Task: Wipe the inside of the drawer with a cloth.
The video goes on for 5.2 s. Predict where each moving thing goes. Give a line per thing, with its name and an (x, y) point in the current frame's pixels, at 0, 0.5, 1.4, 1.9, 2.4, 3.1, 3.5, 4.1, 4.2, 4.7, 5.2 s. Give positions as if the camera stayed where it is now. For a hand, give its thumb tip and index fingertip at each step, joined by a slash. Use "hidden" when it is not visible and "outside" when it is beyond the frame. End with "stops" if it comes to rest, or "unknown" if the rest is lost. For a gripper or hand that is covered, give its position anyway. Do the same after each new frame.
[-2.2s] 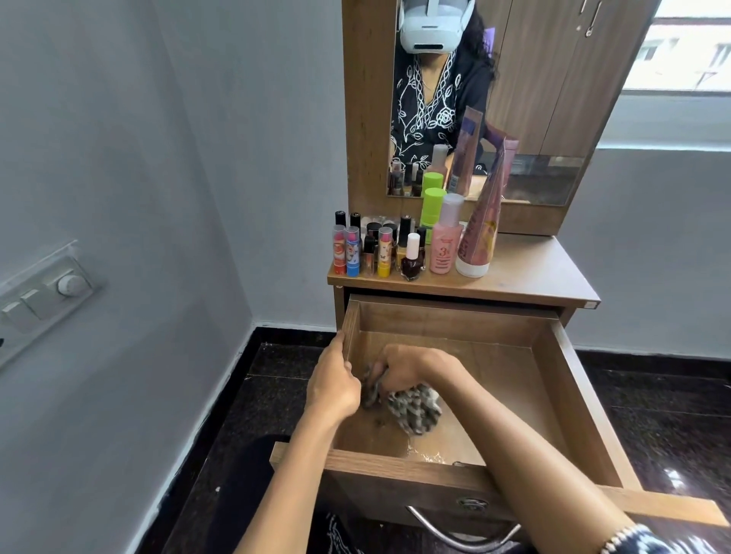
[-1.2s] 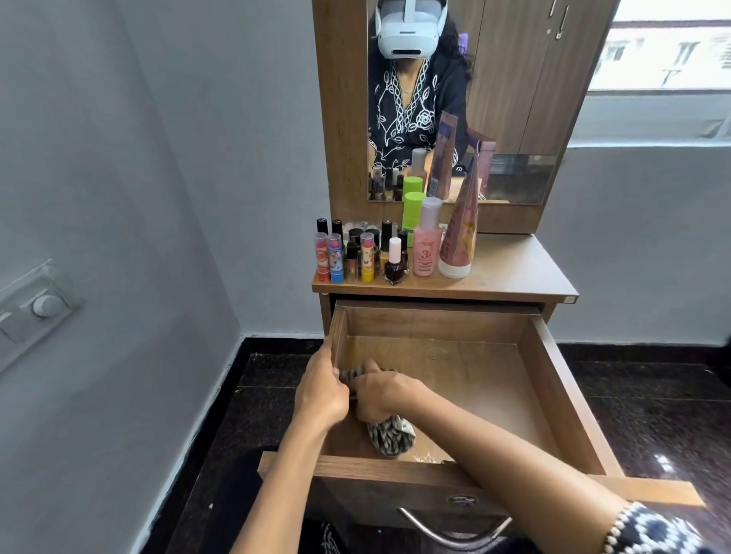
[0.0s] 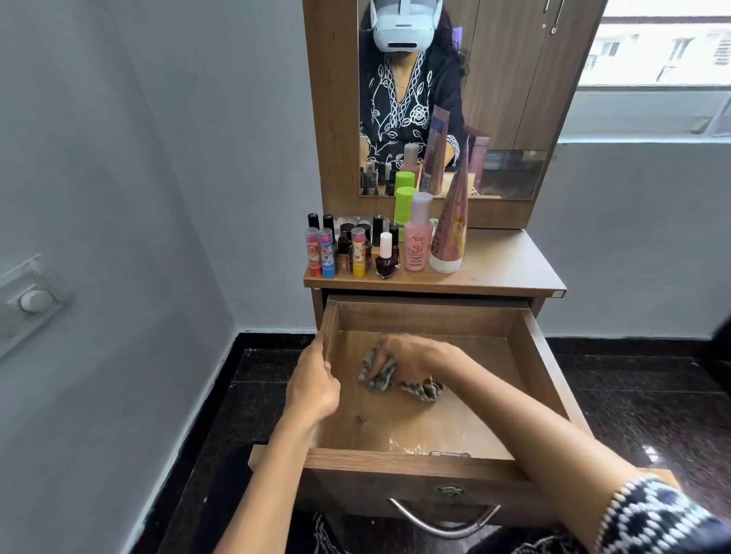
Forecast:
grey checkered cloth: (395, 378) (385, 390) (386, 422) (371, 440) (372, 400) (366, 378) (364, 438) (366, 360) (366, 359) (370, 365) (378, 375)
right hand: (394, 373)/(365, 374) (385, 389)/(359, 393) (376, 409)/(342, 401) (368, 439)/(326, 445) (373, 398)/(339, 403) (366, 378)/(332, 373) (373, 435)/(324, 443) (356, 354)/(338, 345) (355, 353)/(340, 339) (355, 349)/(357, 327) (376, 357)/(381, 340)

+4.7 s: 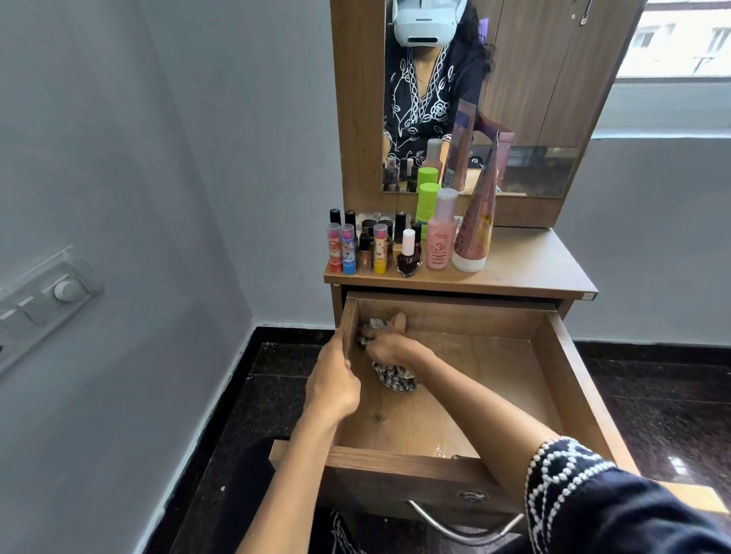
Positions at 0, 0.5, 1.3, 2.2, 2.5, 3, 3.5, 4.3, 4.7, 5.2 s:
grey checkered cloth: (388, 363) (397, 374) (420, 361) (381, 438) (409, 435) (390, 438) (403, 390) (416, 395) (412, 369) (410, 425)
right hand: (374, 347)/(375, 325) (395, 356)/(400, 338) (420, 354)/(390, 339) (394, 432)/(340, 440) (420, 443)/(379, 452) (400, 436)/(344, 442) (409, 395)/(382, 402) (408, 392)/(379, 382) (387, 351)/(404, 327) (433, 435)/(395, 436)

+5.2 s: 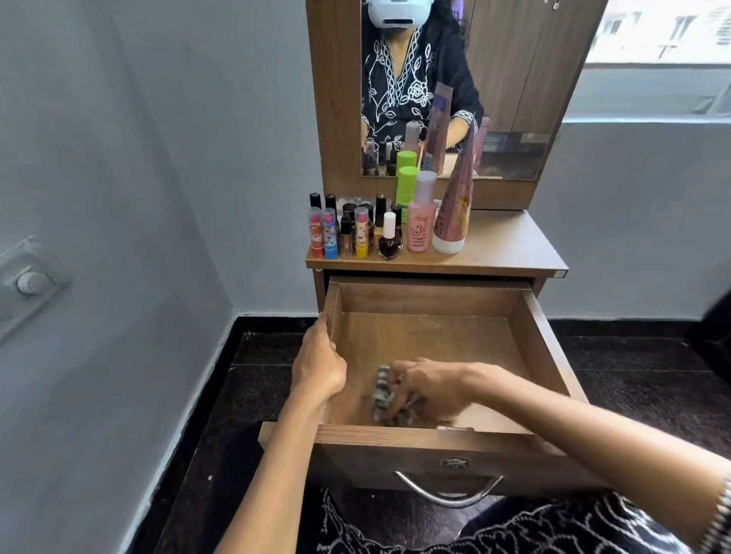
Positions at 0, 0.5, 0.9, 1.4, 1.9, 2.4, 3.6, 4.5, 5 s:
grey checkered cloth: (394, 402) (387, 399) (398, 334) (415, 370) (393, 329) (407, 328) (417, 329) (408, 332) (399, 354)
right hand: (416, 411)/(380, 414) (409, 411)/(383, 409) (399, 340)/(386, 337) (418, 378)/(399, 375) (407, 334)/(390, 325) (409, 335)/(391, 329) (432, 326)/(412, 330) (422, 329)/(401, 330) (414, 351)/(395, 358)

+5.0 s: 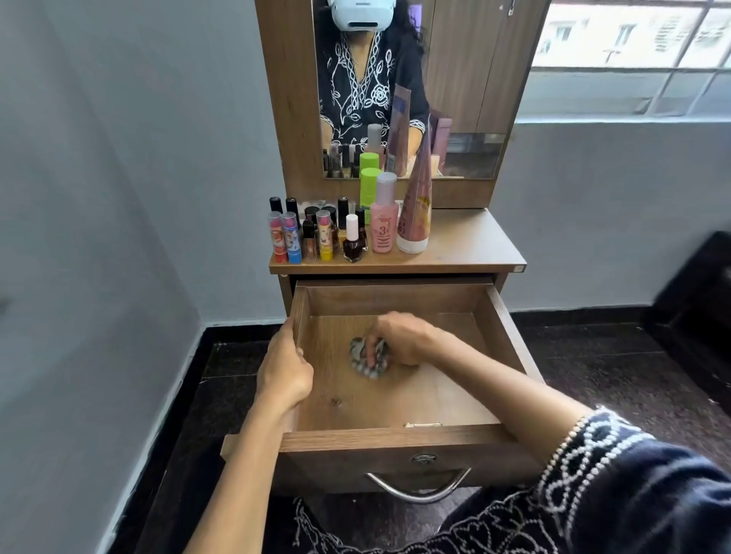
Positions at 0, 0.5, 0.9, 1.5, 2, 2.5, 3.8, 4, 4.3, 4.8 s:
grey checkered cloth: (370, 356) (363, 387) (393, 399) (403, 408) (350, 415) (436, 405) (412, 410) (434, 401) (431, 413) (431, 340)
right hand: (384, 352)/(366, 361) (380, 389)/(363, 394) (410, 402)/(393, 411) (422, 424)/(403, 432) (350, 421)/(317, 431) (445, 412)/(421, 430) (433, 418)/(400, 420) (448, 406)/(419, 403) (428, 416)/(399, 411) (425, 338)/(417, 315)

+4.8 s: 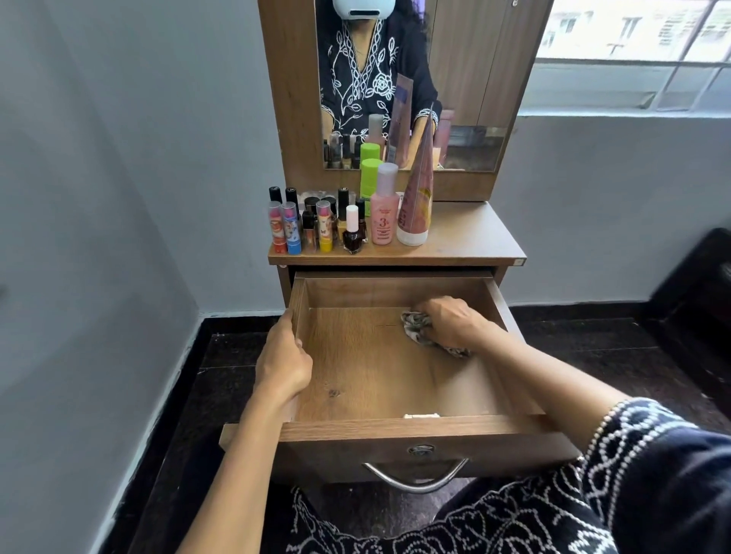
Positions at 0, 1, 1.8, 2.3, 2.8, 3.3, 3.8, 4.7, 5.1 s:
grey checkered cloth: (429, 332) (422, 327) (425, 331) (420, 353) (435, 399) (402, 409) (444, 408) (437, 330) (424, 331)
right hand: (423, 330)/(416, 308) (426, 317)/(426, 309) (429, 323)/(413, 309) (434, 358)/(404, 353) (460, 412)/(429, 407) (414, 407)/(388, 412) (452, 411)/(423, 415) (434, 335)/(447, 316) (416, 331)/(429, 315)

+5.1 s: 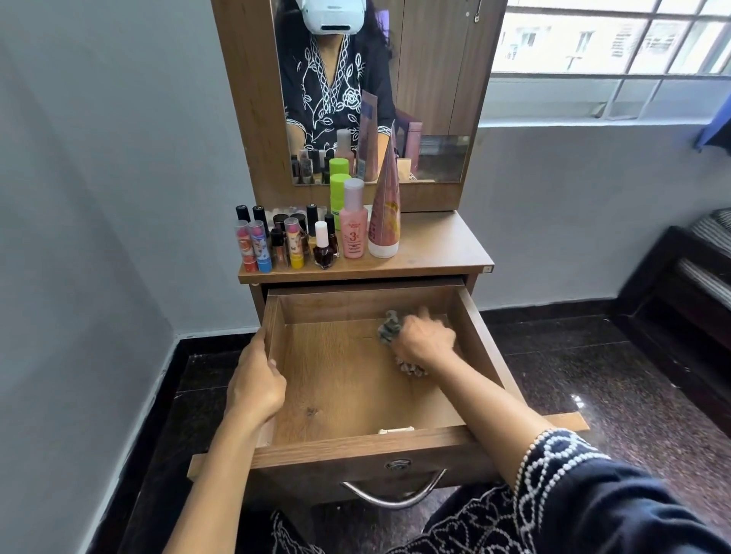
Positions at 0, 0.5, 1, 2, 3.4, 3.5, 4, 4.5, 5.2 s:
grey checkered cloth: (400, 342) (393, 338) (369, 357) (400, 354) (415, 372) (420, 360) (433, 403) (422, 411) (445, 403)
right hand: (392, 342)/(405, 325) (394, 343)/(393, 317) (378, 368)/(358, 340) (403, 340)/(385, 351) (413, 399)/(422, 376) (417, 380)/(420, 357) (440, 416)/(413, 402) (438, 421)/(411, 424) (466, 421)/(443, 424)

